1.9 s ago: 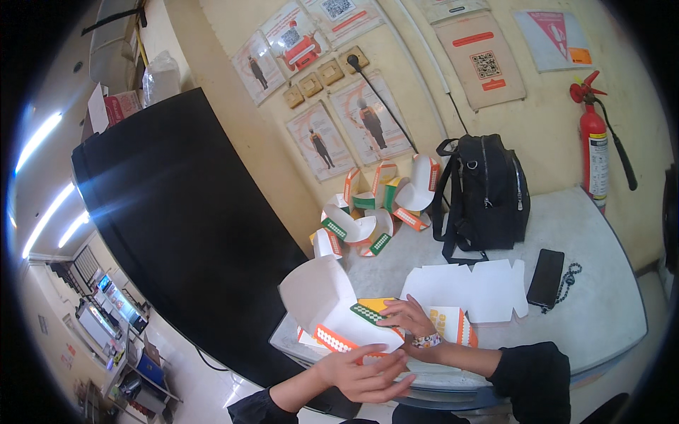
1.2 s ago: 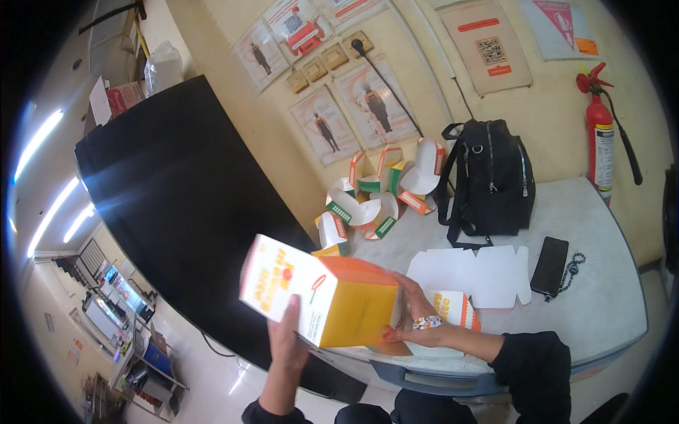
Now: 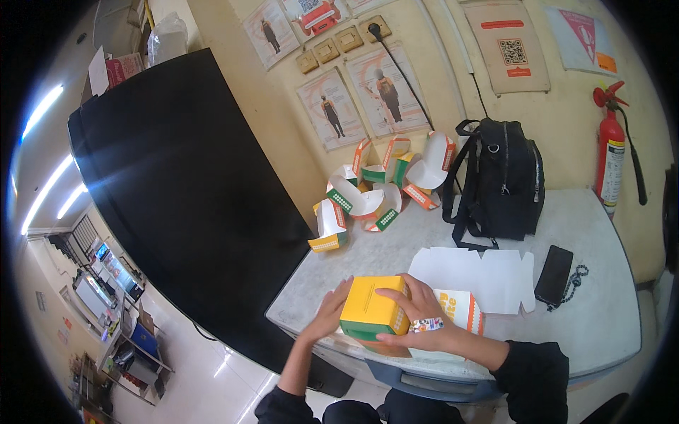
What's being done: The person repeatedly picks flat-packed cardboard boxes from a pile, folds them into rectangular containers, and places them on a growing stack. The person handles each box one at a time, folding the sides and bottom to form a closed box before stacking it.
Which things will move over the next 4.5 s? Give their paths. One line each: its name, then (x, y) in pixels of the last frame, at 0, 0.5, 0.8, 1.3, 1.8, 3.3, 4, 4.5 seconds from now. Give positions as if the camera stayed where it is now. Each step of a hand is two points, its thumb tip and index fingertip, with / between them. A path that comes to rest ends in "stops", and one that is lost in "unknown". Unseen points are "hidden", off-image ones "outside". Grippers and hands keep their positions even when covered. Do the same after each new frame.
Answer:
yellow cardboard burger box: (329, 228) (330, 223) (321, 222) (366, 261) (373, 249) (396, 299) (370, 306) (372, 308)
left hand: (348, 298)/(347, 279) (327, 255)/(321, 242) (291, 231)/(301, 225) (341, 256)/(354, 247) (341, 252)/(359, 243) (412, 291)/(403, 267) (349, 290)/(350, 276) (357, 241)/(353, 221)
right hand: (380, 340)/(381, 291) (380, 343)/(380, 296) (382, 342)/(382, 294) (422, 284)/(418, 254) (416, 241)/(417, 241) (432, 280)/(437, 280) (385, 345)/(391, 287) (380, 347)/(386, 295)

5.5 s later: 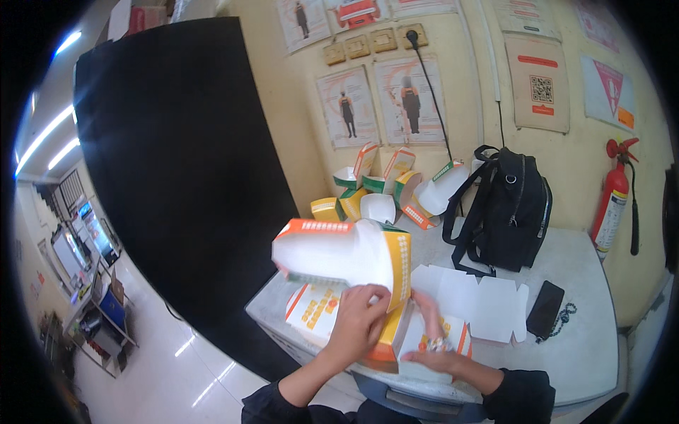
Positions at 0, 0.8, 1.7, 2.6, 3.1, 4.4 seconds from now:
yellow cardboard burger box: (361, 265) (379, 300) (365, 308) (364, 310) (371, 313) (380, 325)
left hand: (389, 319)/(404, 302) (331, 267)/(367, 263) (342, 279)/(347, 265) (329, 306)/(284, 273) (352, 300)/(355, 285) (410, 308)/(402, 291)
right hand: (391, 354)/(415, 290) (407, 312)/(408, 304) (399, 330)/(379, 329) (367, 342)/(388, 285) (369, 350)/(387, 294) (435, 378)/(444, 321)

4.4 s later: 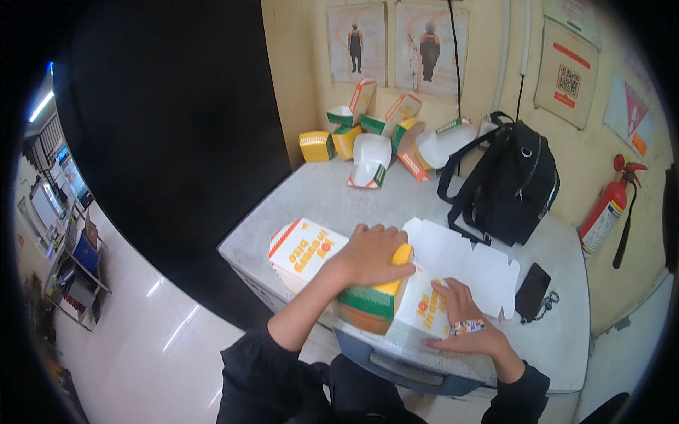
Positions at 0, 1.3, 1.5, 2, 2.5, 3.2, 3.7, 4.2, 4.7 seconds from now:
yellow cardboard burger box: (446, 144) (430, 151) (442, 229) (433, 196) (420, 206) (410, 268) (395, 262) (385, 275) (382, 273)
left hand: (408, 265)/(399, 245) (414, 245)/(403, 220) (390, 215)/(401, 207) (411, 232)/(416, 203) (334, 189)/(372, 188) (429, 255)/(421, 225) (428, 256)/(417, 228) (419, 271)/(410, 241) (411, 271)/(410, 232)
right hand: (424, 345)/(438, 283) (448, 194)/(444, 188) (481, 266)/(471, 250) (471, 219)/(469, 174) (465, 217)/(460, 192) (429, 289)/(458, 272) (437, 254)/(444, 237) (432, 263)/(424, 251) (422, 191)/(423, 173)

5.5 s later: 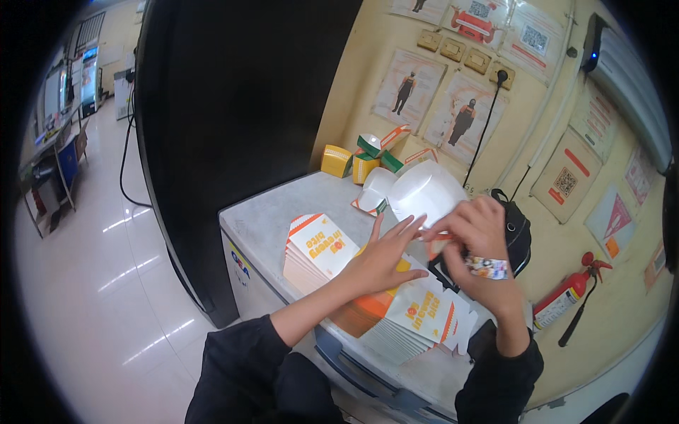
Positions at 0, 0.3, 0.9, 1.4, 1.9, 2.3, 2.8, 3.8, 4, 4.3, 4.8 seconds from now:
yellow cardboard burger box: (428, 199) (392, 210) (397, 230) (377, 262) (377, 272) (371, 269) (375, 268) (381, 278) (381, 278) (381, 278) hidden
yellow cardboard burger box: (375, 192) (375, 192) (375, 192) (375, 192) (375, 192) (375, 192) (373, 191) (443, 253) (444, 258) (435, 242) (379, 263)
left hand: (419, 272)/(423, 219) (411, 236)/(406, 207) (382, 220)/(378, 204) (329, 233)/(303, 193) (352, 251)/(357, 236) (367, 229)/(375, 208) (363, 225)/(364, 204) (423, 256)/(421, 250) (420, 233)/(419, 229) (364, 180)/(392, 191) (382, 181)/(388, 180)
right hand: (457, 244)/(445, 231) (427, 214)/(438, 155) (428, 239)/(433, 228) (397, 250)/(408, 253) (398, 263)/(406, 270) (398, 271)/(387, 256) (387, 277)/(377, 257) (425, 272)/(458, 258) (425, 274)/(435, 265) (478, 255)/(478, 239) (396, 283)/(413, 278)

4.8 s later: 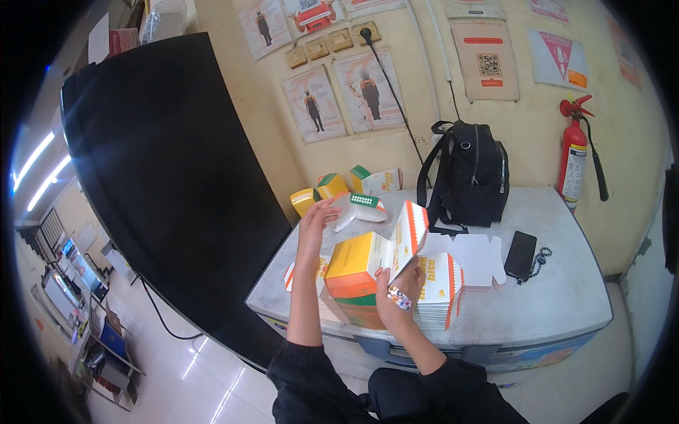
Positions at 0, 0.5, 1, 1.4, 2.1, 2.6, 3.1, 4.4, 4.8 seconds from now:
yellow cardboard burger box: (366, 265) (377, 273) (371, 279) (369, 286) (366, 281) (364, 277) (364, 277) hidden hidden
yellow cardboard burger box: (359, 210) (359, 210) (359, 210) (359, 210) (383, 205) (327, 212) (344, 233) (362, 273) (367, 277)
left hand: (324, 204)/(333, 198) (387, 248)/(379, 247) (388, 251)/(381, 250) (386, 256)/(394, 249) (382, 251)/(347, 208) (340, 230)/(339, 221) (323, 249)/(330, 239) (338, 263)/(341, 257) (391, 258)/(388, 237)
right hand: (388, 271)/(402, 258) (417, 235)/(436, 197) (415, 260)/(413, 254) (403, 238)/(399, 224) (387, 206)/(380, 201) (394, 218)/(407, 151) (369, 295)/(409, 227) (353, 292)/(364, 255) (402, 286)/(401, 256)

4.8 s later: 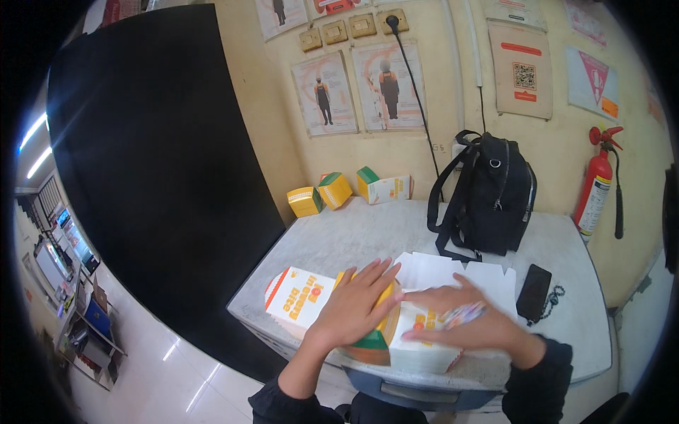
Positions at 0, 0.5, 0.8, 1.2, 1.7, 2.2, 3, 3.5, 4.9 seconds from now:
yellow cardboard burger box: (366, 310) (360, 307) (366, 310) (364, 314) (373, 312) (353, 336) (353, 336) (353, 336) hidden
yellow cardboard burger box: (383, 187) (383, 187) (379, 186) (378, 192) (376, 213) (355, 338) (382, 271) (369, 296) (368, 315)
left hand: (399, 294)/(397, 265) (393, 313)/(394, 274) (394, 311)/(395, 273) (394, 307)/(391, 274) (393, 287)/(346, 235) (393, 305)/(394, 282) (376, 242)/(361, 206) (346, 267)/(353, 246) (403, 281)/(395, 258)
right hand: (407, 328)/(409, 289) (403, 192)/(394, 174) (408, 202)/(402, 183) (396, 201)/(393, 192) (427, 218)/(419, 216) (455, 273)/(468, 191) (428, 279)/(449, 254) (460, 275)/(510, 216) (384, 349)/(399, 272)

